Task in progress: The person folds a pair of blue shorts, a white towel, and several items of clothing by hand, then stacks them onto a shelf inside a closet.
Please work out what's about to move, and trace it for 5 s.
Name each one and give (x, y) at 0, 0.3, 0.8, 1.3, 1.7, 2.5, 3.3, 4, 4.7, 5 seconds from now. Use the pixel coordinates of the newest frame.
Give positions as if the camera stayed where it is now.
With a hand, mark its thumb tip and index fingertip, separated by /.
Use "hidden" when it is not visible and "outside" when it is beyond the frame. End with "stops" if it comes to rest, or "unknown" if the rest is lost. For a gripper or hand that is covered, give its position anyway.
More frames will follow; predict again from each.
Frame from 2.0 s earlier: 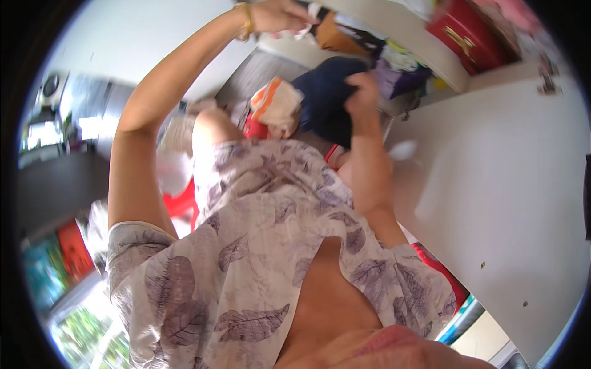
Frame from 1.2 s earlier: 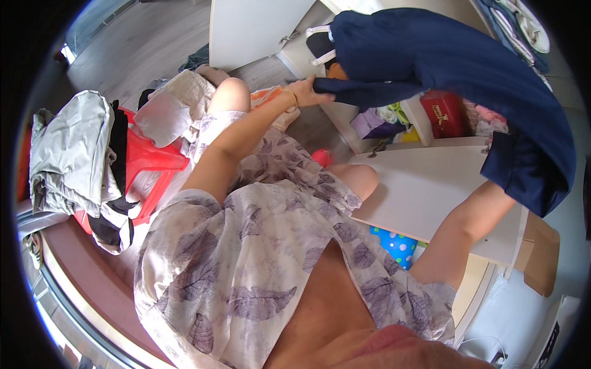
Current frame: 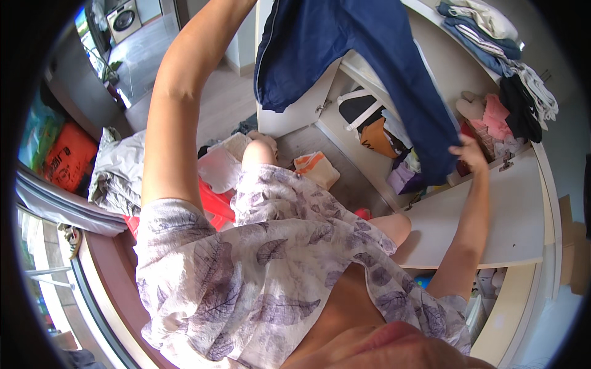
navy blue shorts with white piping: (360, 37) (360, 63) (373, 99) (397, 116) (388, 108) (396, 105) (386, 107) (405, 150) (341, 150) (327, 147)
left hand: outside outside outside/(399, 12) (364, 27)/(364, 20) (377, 24)/(376, 16) (367, 26)/(360, 17) (365, 75)/(370, 67) (383, 156)/(412, 123) (340, 119)/(354, 108) (327, 127)/(334, 111)
right hand: (450, 147)/(448, 139) (399, 146)/(395, 130) (427, 107)/(408, 76) (465, 73)/(464, 72) (468, 62)/(474, 60) (466, 68)/(469, 67) (457, 93)/(454, 91) (463, 107)/(457, 109) (376, 97)/(380, 85) (351, 132)/(347, 121)

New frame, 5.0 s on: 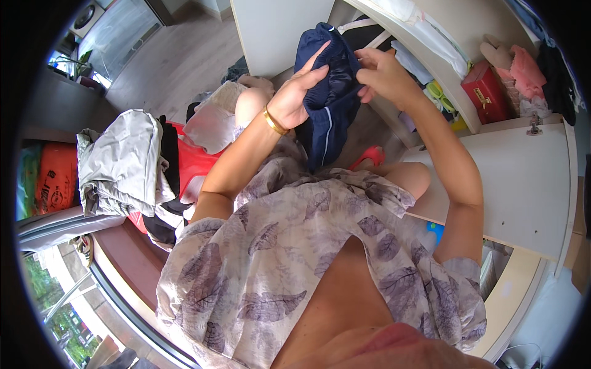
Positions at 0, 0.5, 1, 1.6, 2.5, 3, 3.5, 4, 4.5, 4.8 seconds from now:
navy blue shorts with white piping: (328, 92) (337, 105) (342, 96) (355, 86) (394, 57) (333, 8) (267, 42) (259, 49) (297, 72) (322, 90)
left hand: (325, 69)/(333, 49) (302, 81)/(307, 83) (315, 64)/(325, 65) (354, 46)/(375, 40) outside outside outside outside (249, 5)/(265, 11) (284, 28)/(301, 34)
right hand: (357, 73)/(350, 59) (393, 70)/(379, 59) (389, 61)/(382, 62) (444, 28)/(433, 19) (471, 9)/outside (326, 40)/(354, 2) (218, 119)/(207, 90) (227, 122)/(211, 101) (337, 83)/(328, 65) (354, 60)/(352, 46)

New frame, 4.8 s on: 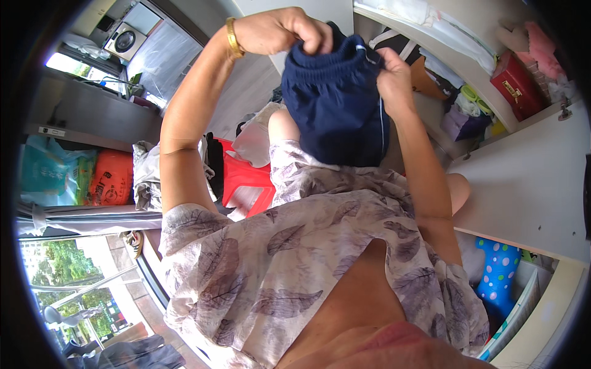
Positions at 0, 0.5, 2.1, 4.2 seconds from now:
navy blue shorts with white piping: (337, 101) (343, 107) (467, 48) (385, 56)
left hand: (287, 53)/(301, 55) (302, 60)/(311, 62) (404, 2)/(412, 19) (286, 40)/(326, 35)
right hand: (369, 71)/(363, 58) (369, 91)/(372, 71) unknown

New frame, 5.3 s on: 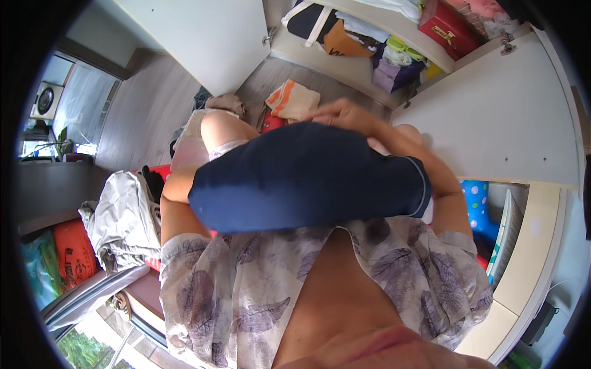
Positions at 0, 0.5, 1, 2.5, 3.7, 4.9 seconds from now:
navy blue shorts with white piping: (309, 180) (314, 161) (319, 160) (328, 173) (316, 111) (328, 110)
left hand: (323, 185)/(338, 186) (338, 150)/(347, 146) (254, 115)/(267, 108) (317, 171)/(321, 164) (303, 122)/(303, 113) (303, 114)/(311, 96)
right hand: (313, 123)/(303, 121) (323, 160)/(311, 158) (316, 158)/(303, 156) (325, 151)/(312, 147) (364, 95)/(357, 95) (353, 117)/(352, 103)

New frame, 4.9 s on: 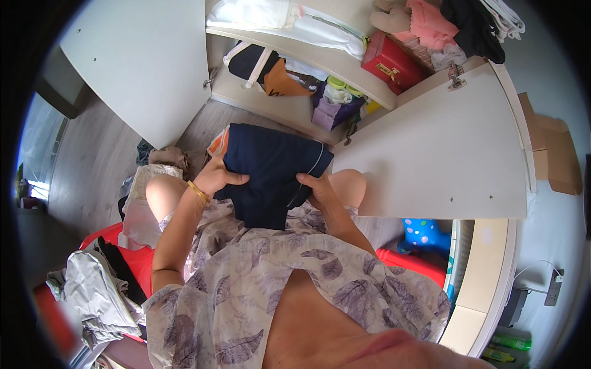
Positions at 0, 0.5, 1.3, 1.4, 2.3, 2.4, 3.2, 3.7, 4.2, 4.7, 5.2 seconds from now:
navy blue shorts with white piping: (272, 171) (286, 127) (265, 138) (265, 139) (317, 182) (316, 172) (300, 147) (289, 104) (307, 111) (299, 112) (299, 108)
stack of pink and beige clothes: (425, 30) (425, 30) (425, 30) (425, 30) (425, 30) (425, 30) (425, 30) (425, 30) (427, 40) (421, 42) (421, 40)
left hand: (249, 179)/(255, 157) (246, 133)/(231, 112) (260, 157)/(267, 145) (260, 159)/(263, 144) (321, 137)/(339, 148) (325, 138)/(341, 145) (307, 140)/(316, 131) (270, 64)/(271, 59) (389, 22)/(393, 9) (390, 41)/(406, 15) (409, 24)/(411, 9)
right hand: (298, 175)/(295, 157) (304, 142)/(310, 126) (281, 192)/(268, 173) (287, 189)/(283, 162) (330, 167)/(310, 150) (331, 168)/(310, 151) (323, 153)/(310, 145) (302, 105)/(296, 101) (313, 115)/(315, 112) (308, 114)/(311, 111) (312, 110)/(313, 107)

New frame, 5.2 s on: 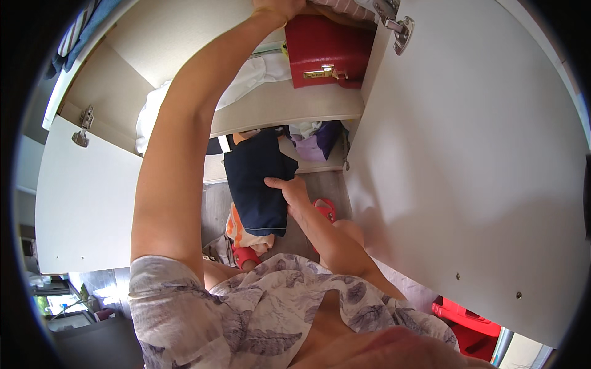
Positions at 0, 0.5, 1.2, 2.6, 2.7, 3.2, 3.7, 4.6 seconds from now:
navy blue shorts with white piping: (259, 182) (263, 171) (258, 174) (264, 172) (266, 168) (308, 144) (300, 95) (316, 28)
stack of pink and beige clothes: (337, 6) (339, 3) (326, 4) (347, 17) (341, 11) (319, 1) outside outside
left hand: outside (326, 7)/outside (300, 19)/outside (347, 14)/(338, 1) (336, 19)/(328, 6) (293, 30)/(297, 43) outside outside
right hand: (270, 178)/(275, 168) (276, 168)/(276, 159) (268, 171)/(269, 164) (275, 171)/(278, 161) (277, 167)/(278, 159) (318, 152)/(334, 138) (318, 89)/(321, 81) (347, 19)/(350, 26)

